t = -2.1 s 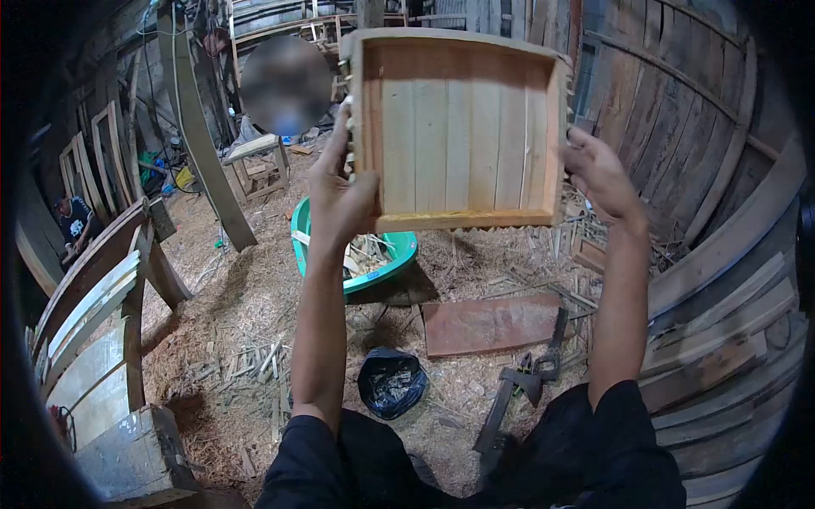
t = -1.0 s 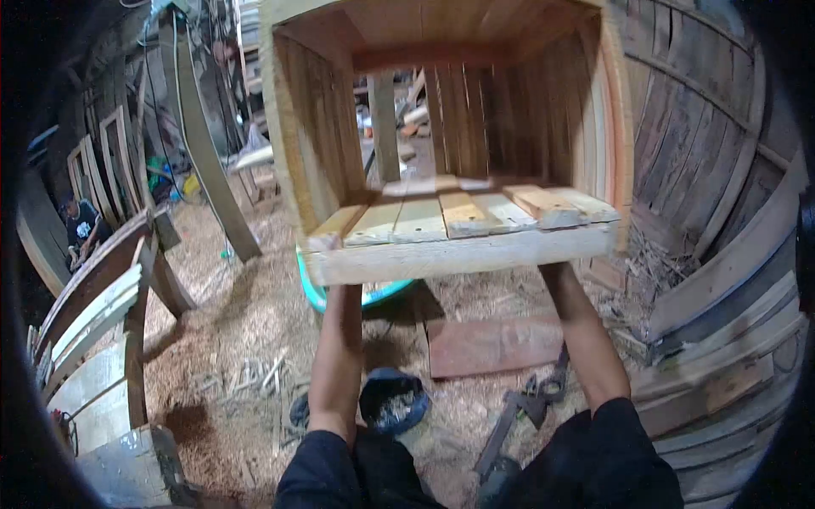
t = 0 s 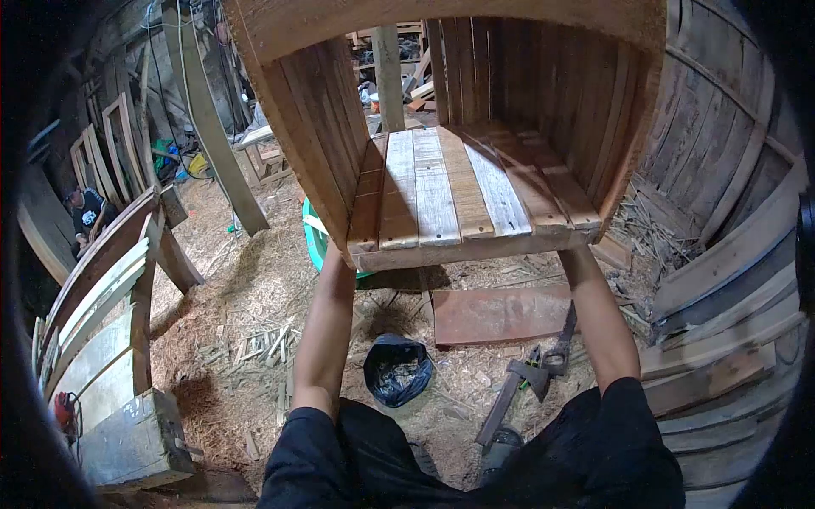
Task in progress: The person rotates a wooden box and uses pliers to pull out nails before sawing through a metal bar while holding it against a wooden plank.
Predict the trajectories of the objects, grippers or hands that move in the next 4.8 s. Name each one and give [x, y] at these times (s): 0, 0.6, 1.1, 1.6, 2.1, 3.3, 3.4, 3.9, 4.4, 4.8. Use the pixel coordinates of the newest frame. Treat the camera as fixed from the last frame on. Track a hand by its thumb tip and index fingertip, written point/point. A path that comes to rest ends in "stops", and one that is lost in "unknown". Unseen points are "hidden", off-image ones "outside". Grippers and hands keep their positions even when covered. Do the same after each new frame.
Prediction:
slatted wooden box: [458, 137] [463, 106] [466, 97] [470, 72] [461, 122] [459, 153] [459, 153] [458, 153] [463, 110] [468, 126]
left hand: [342, 197]/[352, 183] [332, 177]/[349, 164] [336, 163]/[357, 149] [367, 153]/[343, 134] [354, 180]/[346, 166] [343, 200]/[350, 184] [344, 198]/[351, 181] [352, 204]/[357, 189] [367, 159]/[358, 139] [377, 166]/[378, 135]
right hand: [542, 181]/[556, 161] [536, 170]/[547, 155] [544, 170]/[552, 161] [556, 153]/[562, 135] [541, 175]/[551, 157] [534, 189]/[547, 170] [535, 191]/[547, 171] [538, 197]/[552, 178] [560, 150]/[574, 122] [572, 146]/[568, 130]

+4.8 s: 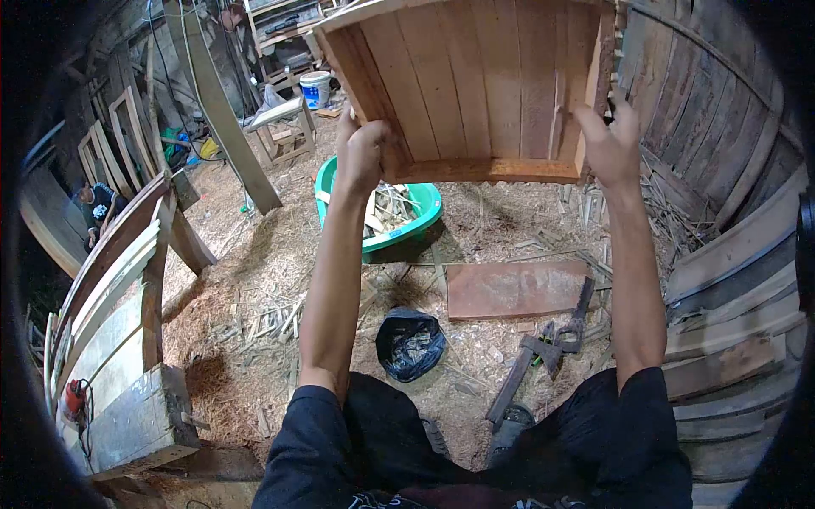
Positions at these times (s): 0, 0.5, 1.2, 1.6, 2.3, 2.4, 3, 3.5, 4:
slatted wooden box: [474, 87] [501, 102] [501, 120] [503, 129] [498, 166] [493, 179] [497, 154] [488, 97] [483, 109]
left hand: [384, 130]/[384, 100] [410, 126]/[407, 104] [415, 137]/[412, 127] [422, 145]/[425, 142] [443, 151]/[435, 157] [428, 174]/[428, 178] [426, 152]/[425, 138] [385, 121]/[349, 76] [386, 123]/[381, 92]
right hand: [581, 106]/[576, 91] [600, 110]/[596, 114] [584, 129]/[576, 115] [583, 138]/[578, 125] [564, 163]/[561, 158] [554, 169]/[552, 170] [565, 154]/[557, 145] [587, 120]/[584, 96] [577, 118]/[571, 93]

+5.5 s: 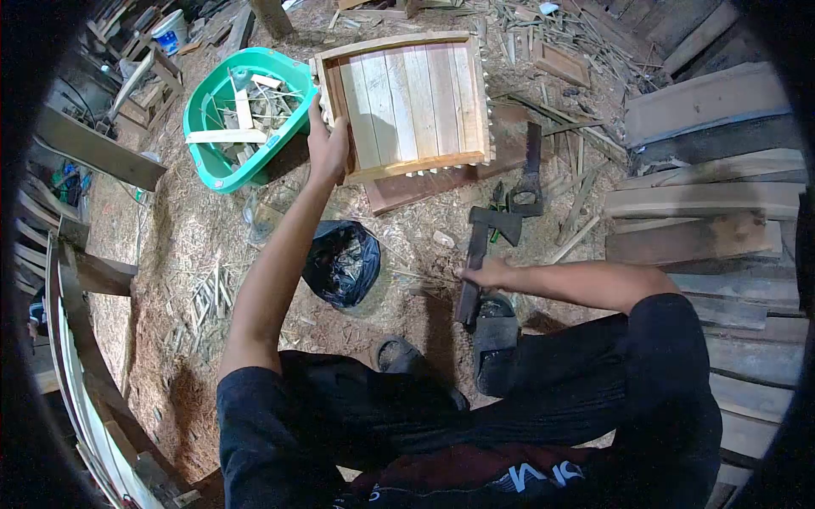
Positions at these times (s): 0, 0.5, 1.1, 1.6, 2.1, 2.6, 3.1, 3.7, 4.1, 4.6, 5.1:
slatted wooden box: [404, 107] [404, 107] [404, 112] [408, 122] [396, 113] [403, 99] [452, 105] [452, 108] [454, 111] [452, 112] [458, 113]
hatchet with dark handle: [478, 252] [484, 238] [506, 201] stops
green and yellow pliers: [497, 210] [497, 210] [497, 210] [482, 215] [483, 213] [505, 189] [509, 192] [501, 190] [502, 200] [489, 191] [500, 176]
left hand: [343, 120]/[318, 97] [346, 114]/[319, 96] [346, 113]/[329, 106] [347, 126]/[330, 111] [339, 118]/[325, 107] [339, 93]/[323, 80] [397, 86]/[380, 56] [402, 91]/[386, 56] [403, 93]/[386, 57] [409, 93]/[396, 56] [426, 101]/[423, 63]
right hand: [458, 272]/[477, 277] [476, 240]/[498, 234] [521, 218]/[527, 203] [472, 220]/[494, 219] [475, 219]/[496, 218] [527, 218]/[534, 204] [524, 212]/[512, 171] [518, 217]/[507, 173] [518, 220]/[506, 175] [524, 220]/[503, 180] [529, 209]/[510, 166]

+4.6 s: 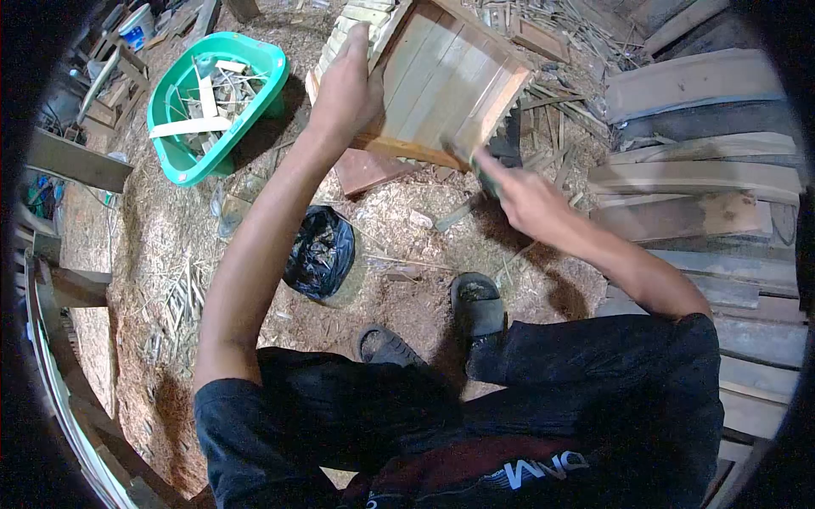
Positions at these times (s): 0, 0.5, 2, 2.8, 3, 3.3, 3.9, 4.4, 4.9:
slatted wooden box: [428, 81] [436, 82] [435, 81] [388, 47] [382, 46] [402, 51] [397, 49] [409, 54] [412, 54]
green and yellow pliers: [474, 165] [486, 148] [497, 168] [476, 72] [466, 43] [476, 52] [485, 55] [478, 84] [481, 99]
left hand: [380, 62]/[366, 22] [399, 70]/[396, 28] [384, 53]/[377, 17] [327, 37]/[314, 25] [318, 42]/[307, 29] [340, 39]/[325, 19] [336, 44]/[316, 27] [349, 42]/[332, 22] [353, 40]/[332, 15]
right hand: [510, 197]/[485, 155] [515, 185]/[493, 139] [506, 191]/[501, 154] [495, 8]/[484, 31] [470, 5]/[464, 25] [488, 15]/[479, 30] [490, 27]/[483, 40] [482, 56]/[481, 64] [482, 60]/[479, 74]

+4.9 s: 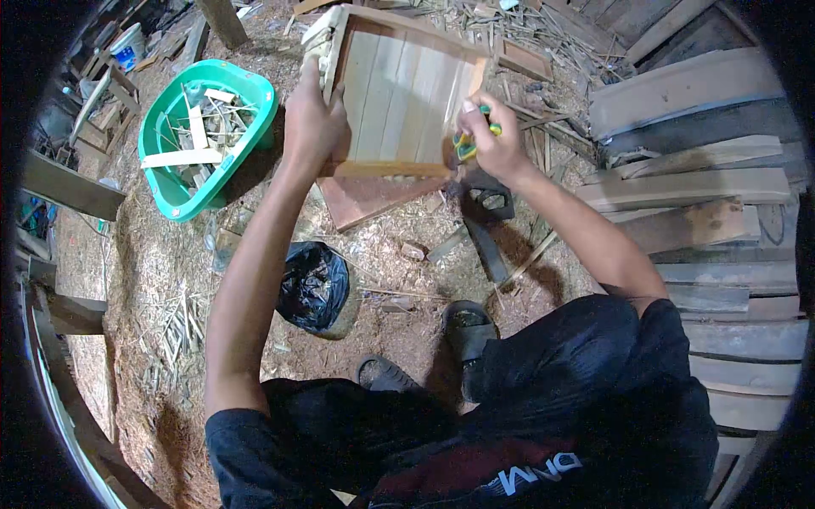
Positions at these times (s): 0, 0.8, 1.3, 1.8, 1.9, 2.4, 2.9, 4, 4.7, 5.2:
slatted wooden box: [400, 94] [384, 100] [375, 105] [390, 102] [385, 102] [386, 101] [353, 121] [334, 151] [335, 159] [336, 157]
green and yellow pliers: [469, 140] [474, 125] [446, 112] [451, 119] [437, 113] [418, 137] [456, 181] [438, 233] stops
left hand: [342, 81]/[319, 54] [323, 95]/[305, 73] [317, 103]/[294, 81] [325, 98]/[300, 72] [331, 97]/[305, 70] [334, 96]/[304, 69] [287, 133]/[266, 117] [275, 171]/[254, 155] [278, 191]/[264, 177] [279, 194]/[265, 180]
right hand: [469, 100]/[466, 113] [474, 74]/[467, 87] [446, 88]/[442, 102] [426, 103]/[431, 115] [433, 90]/[433, 105] [425, 97]/[418, 106] [430, 149]/[440, 163] [395, 167]/[403, 148] [394, 183]/[396, 174] [395, 185]/[397, 177]

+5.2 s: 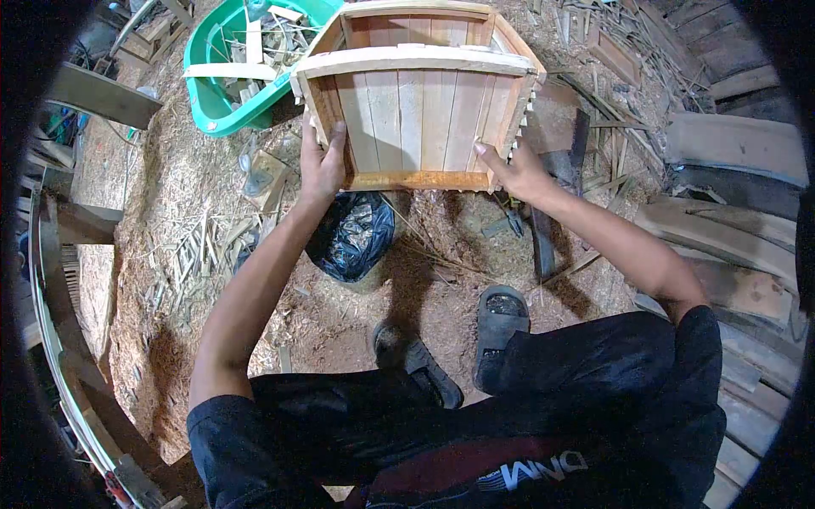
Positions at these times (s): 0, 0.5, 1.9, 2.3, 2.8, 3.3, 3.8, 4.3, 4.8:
slatted wooden box: [418, 98] [418, 98] [418, 97] [423, 93] [465, 97] [448, 104] [462, 116] [470, 106] [466, 108]
green and yellow pliers: [511, 213] [511, 213] [511, 213] [511, 213] [511, 213] [523, 223] [509, 232] [558, 234] [540, 181]
left hand: [340, 123]/[325, 105] [341, 123]/[327, 103] [340, 121]/[323, 99] [351, 113]/[334, 90] [432, 154]/[394, 113] [399, 171]/[389, 167] [398, 157]/[389, 89] [522, 158]/[478, 144] [548, 145]/[497, 143]
right hand: [480, 147]/[480, 138] [464, 167]/[485, 150] [469, 175]/[471, 176] [482, 164]/[484, 161] [523, 218]/[526, 197] [517, 218]/[513, 212] [502, 235]/[503, 235] [540, 222]/[538, 216] [515, 182]/[548, 163]

